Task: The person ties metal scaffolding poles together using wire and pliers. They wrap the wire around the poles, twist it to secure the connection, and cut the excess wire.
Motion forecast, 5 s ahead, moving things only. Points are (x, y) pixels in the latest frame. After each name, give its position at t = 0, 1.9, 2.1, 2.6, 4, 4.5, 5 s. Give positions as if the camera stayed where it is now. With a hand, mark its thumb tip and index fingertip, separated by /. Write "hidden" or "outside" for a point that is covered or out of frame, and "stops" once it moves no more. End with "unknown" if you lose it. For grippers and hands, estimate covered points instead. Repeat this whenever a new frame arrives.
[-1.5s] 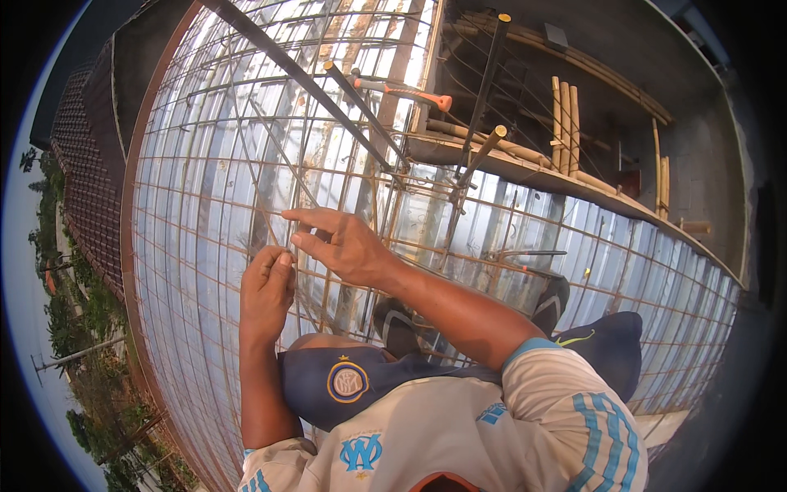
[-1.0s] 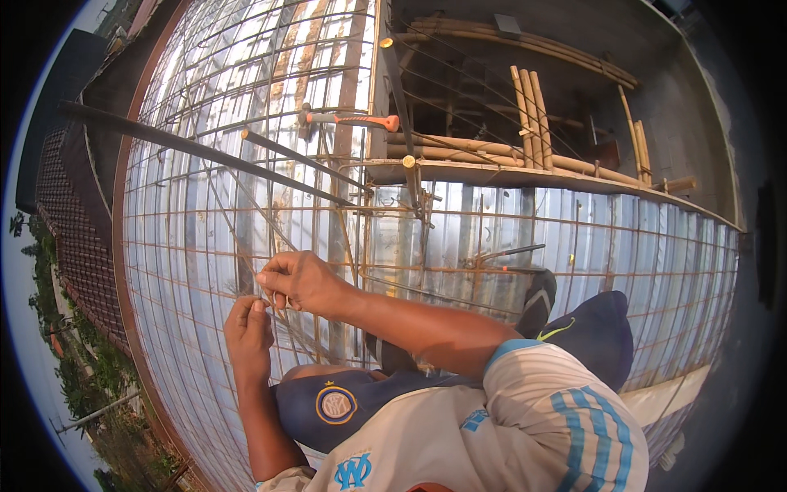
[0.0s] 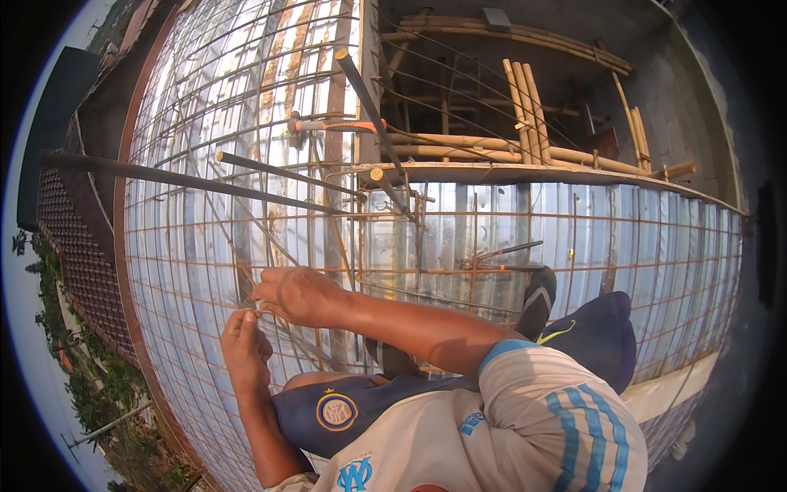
thin piece of tie wire: (256, 307) (263, 312) (272, 310) (278, 304) (296, 323) (339, 302) (384, 303)
left hand: (247, 311)/(256, 316) (262, 316)/(271, 313) (265, 318)/(273, 315) (272, 322)/(281, 325) (251, 318)/(256, 317) (279, 336)/(280, 337) (287, 386)/(290, 389)
right hand: (265, 310)/(262, 296) (271, 316)/(267, 304) (276, 306)/(279, 296) (306, 296)/(304, 294) (360, 325)/(363, 318) (418, 267)/(423, 266) (516, 257)/(517, 266)

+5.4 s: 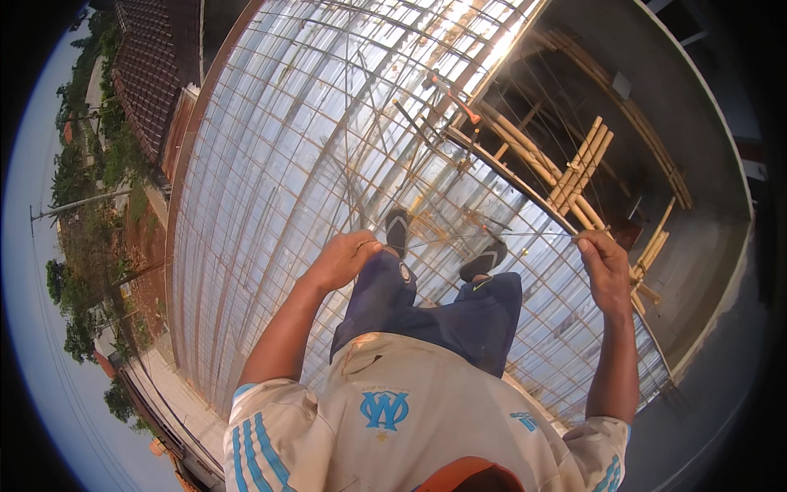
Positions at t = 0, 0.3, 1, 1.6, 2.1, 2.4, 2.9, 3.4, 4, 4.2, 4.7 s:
thin piece of tie wire: (480, 237) (432, 254) (315, 243) (267, 229) (228, 154) (196, 109) (248, 144) (245, 152) (247, 143) hidden hidden
steel rebar rod with hooked end: (374, 103) (374, 103) (374, 103) (374, 103) (374, 103) (374, 103) (374, 103) (376, 92) (379, 88) (368, 117) (317, 254)
left hand: (376, 247)/(369, 251) (351, 251)/(351, 252) (250, 266)/(256, 270) (206, 245)/(213, 244) (189, 177)/(196, 180) (164, 118)/(170, 124) (232, 130)/(231, 137) (238, 145)/(238, 144) (242, 137)/(241, 138) (247, 129)/(245, 131) (246, 81)/(247, 81)
right hand: (573, 250)/(566, 252) (571, 353)/(576, 355) (472, 213)/(480, 229) (411, 216)/(427, 220) (375, 73)/(385, 81) (282, 169)/(295, 173) (340, 152)/(348, 145) (389, 144)/(395, 144) (370, 142)/(372, 149) (349, 165)/(353, 172) (275, 245)/(277, 252)

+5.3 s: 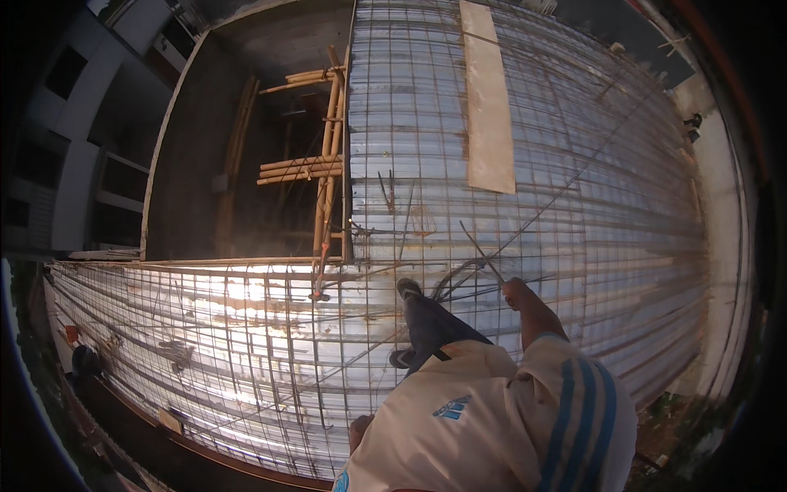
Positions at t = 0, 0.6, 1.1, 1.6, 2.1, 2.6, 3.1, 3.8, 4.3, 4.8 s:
steel rebar rod with hooked end: (483, 253) (482, 242) (477, 348) (452, 368) (443, 340) (446, 365) (416, 376) (394, 384) stops
left hand: (377, 415)/(376, 415) (363, 398)/(359, 396) (313, 395)/(311, 397) (290, 400)/(290, 401) (300, 412)/(301, 413) (312, 406)/(310, 406) (295, 397)/(291, 395) (279, 393)/(280, 391) (278, 393)/(276, 391) (286, 379)/(283, 374)
right hand: (504, 290)/(502, 293) (505, 284)/(505, 287) (486, 381)/(482, 385) (461, 401)/(462, 403) (456, 374)/(454, 378) (448, 395)/(451, 401) (404, 420)/(406, 420) (365, 454)/(367, 454) stops

